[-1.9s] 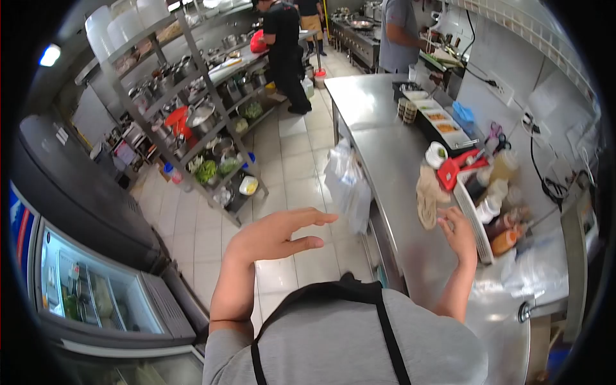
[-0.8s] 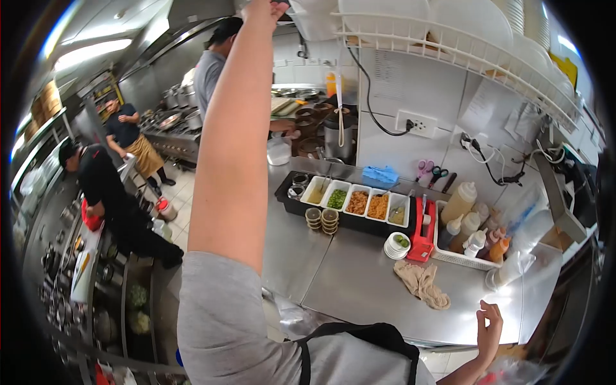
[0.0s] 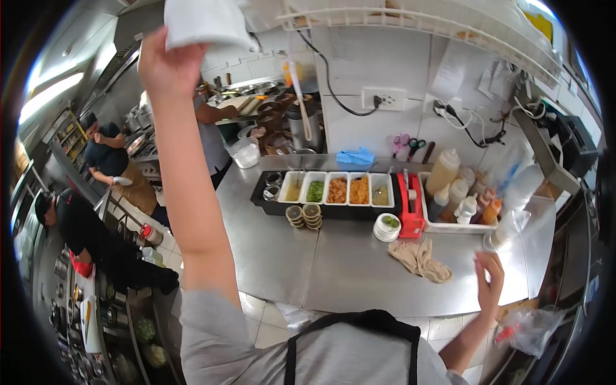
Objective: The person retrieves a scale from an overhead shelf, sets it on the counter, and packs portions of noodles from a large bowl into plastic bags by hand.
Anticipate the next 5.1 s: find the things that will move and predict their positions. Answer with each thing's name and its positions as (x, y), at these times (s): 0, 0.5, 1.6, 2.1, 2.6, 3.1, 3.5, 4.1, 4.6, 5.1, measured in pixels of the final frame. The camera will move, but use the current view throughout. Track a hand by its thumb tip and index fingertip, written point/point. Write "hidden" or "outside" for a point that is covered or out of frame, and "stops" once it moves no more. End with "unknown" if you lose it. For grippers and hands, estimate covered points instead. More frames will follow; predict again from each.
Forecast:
white paper towel: (205, 23) (440, 308) hidden hidden hidden (501, 354) (484, 350) (484, 343) (480, 351) (475, 361)
left hand: (159, 26)/(178, 11) (354, 326)/(391, 316) outside outside/(459, 378) outside/(507, 341) outside/(477, 357) outside/(454, 354) outside/(463, 344) outside/(459, 361) outside/(470, 363)
right hand: (479, 265)/(478, 256) (477, 343)/(463, 309) outside outside outside/(501, 381) outside/(492, 381) (481, 378)/(496, 367) (475, 375)/(490, 361) (477, 374)/(494, 356) (473, 377)/(491, 359)

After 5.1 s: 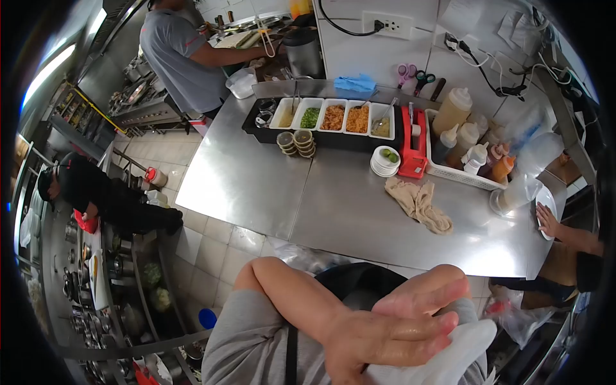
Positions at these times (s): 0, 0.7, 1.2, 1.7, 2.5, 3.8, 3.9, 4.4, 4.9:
white paper towel: (452, 356) (437, 361) (428, 381) outside (514, 360) (281, 190) (287, 189) (292, 196) (294, 198)
left hand: outside/(442, 362) outside/(407, 344) outside/(387, 366) (400, 373)/(376, 367) outside/(502, 364) (280, 195)/(277, 185) (286, 194)/(282, 183) (290, 200)/(287, 190) (291, 203)/(287, 192)
right hand: (446, 374)/(472, 362) outside/(446, 378) (403, 372)/(428, 357) (425, 369)/(463, 344) (494, 339)/(527, 338) (523, 40)/(519, 35) (528, 40)/(524, 33) (530, 41)/(529, 38) (519, 33)/(519, 32)

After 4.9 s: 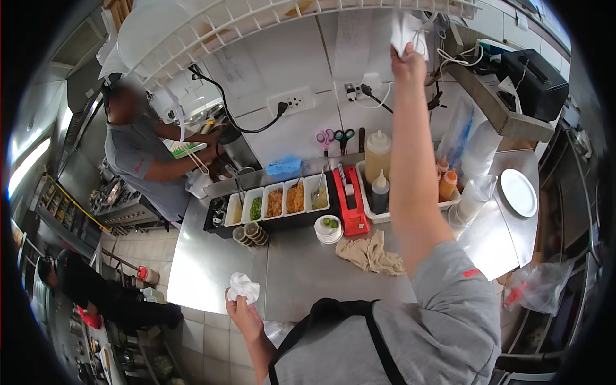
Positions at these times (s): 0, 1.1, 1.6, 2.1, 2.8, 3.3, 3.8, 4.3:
white paper towel: (244, 288) (244, 244) (250, 250) (253, 290) (240, 336) (259, 340) (260, 340) (269, 331)
bunch of short order slips: (408, 34) (282, 209) (255, 236) (245, 266) (233, 314) (251, 315) (254, 314) (263, 306)
long paper receipt: (351, 43) (351, 43) (351, 43) (351, 43) (361, 40) (373, 48) (384, 66) (385, 126)
left hand: (242, 292)/(237, 285) (242, 252)/(238, 245) (257, 249)/(233, 240) (237, 267)/(233, 256) (223, 317)/(223, 308) (238, 316)/(241, 305) (242, 315)/(245, 305) (252, 305)/(249, 294)
right hand: (409, 42)/(410, 41) (299, 208)/(295, 191) (281, 252)/(267, 239) (276, 192)/(268, 169) (378, 30)/(376, 25) (383, 37)/(384, 31) (395, 56)/(396, 48) (406, 115)/(396, 95)

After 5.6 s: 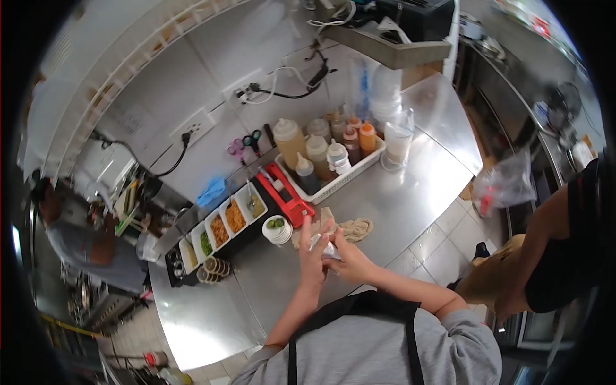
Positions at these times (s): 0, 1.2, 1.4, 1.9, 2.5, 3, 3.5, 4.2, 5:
white paper towel: (327, 252) (501, 191) (513, 185) (551, 185) hidden hidden hidden hidden hidden
bunch of short order slips: (325, 246) (501, 190) (513, 185) (551, 185) hidden hidden hidden hidden hidden
long paper receipt: (325, 246) (513, 183) (524, 178) (551, 185) hidden hidden hidden hidden hidden
roll of plastic bags on a bottle: (387, 94) (387, 94) (387, 94) (387, 94) (387, 94) (387, 94) (387, 94) (428, 98) (484, 67)
left hand: (322, 234)/(308, 218) (511, 195)/(508, 201) (505, 178)/(509, 183) (514, 150)/(514, 152) (507, 150)/(507, 153) (493, 131)/(490, 130) (395, 72)/(369, 71) (447, 82)/(439, 77) (492, 51)/(487, 50)
right hand: (325, 260)/(326, 241) (517, 202)/(514, 210) (521, 188)/(521, 183) (550, 185)/(553, 184) (520, 160)/(520, 161) (515, 136)/(515, 129) (485, 121)/(483, 113) (504, 117)/(504, 112) (506, 101)/(505, 100)

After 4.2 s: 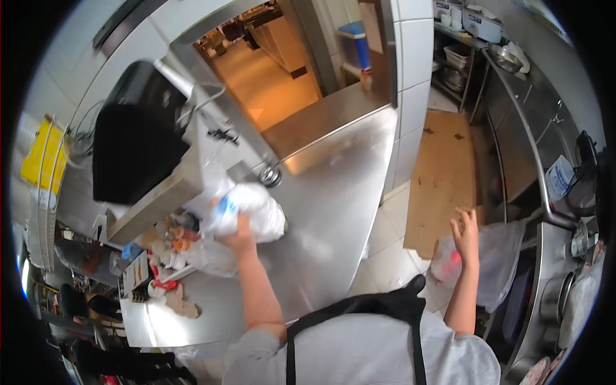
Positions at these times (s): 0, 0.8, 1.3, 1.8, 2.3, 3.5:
roll of plastic bags on a bottle: (246, 212) (446, 109) (466, 63) (468, 45) (468, 22) (479, 27)
left hand: (238, 211)/(227, 203) (462, 78)/(452, 75) (475, 49)/(471, 48) (473, 36)/(469, 33) (467, 16)/(465, 14) (479, 30)/(473, 22)
right hand: (453, 222)/(457, 211) (495, 165)/(495, 162) (500, 107)/(502, 107) (505, 74)/(505, 74) (497, 44)/(497, 43) (486, 17)/(486, 13)

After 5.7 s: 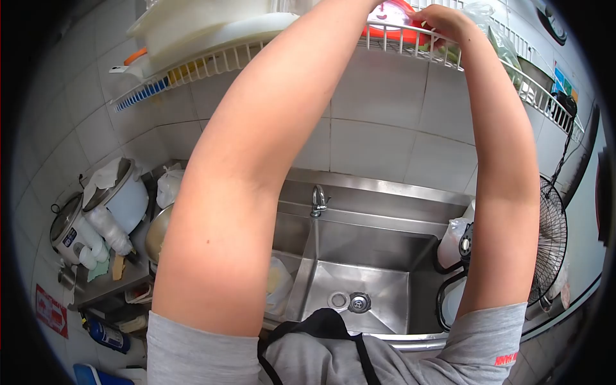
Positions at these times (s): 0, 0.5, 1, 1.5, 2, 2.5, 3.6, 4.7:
red kitchen scale: hidden (404, 19) (415, 12) (219, 102) (101, 253) (79, 294) (99, 262) (90, 251)
small tan cloth: (117, 267) (117, 267) (117, 267) (117, 267) (117, 267) (112, 265) (146, 255) (146, 255)
single clear plastic bag: hidden hidden hidden hidden hidden hidden (94, 214) (111, 211)

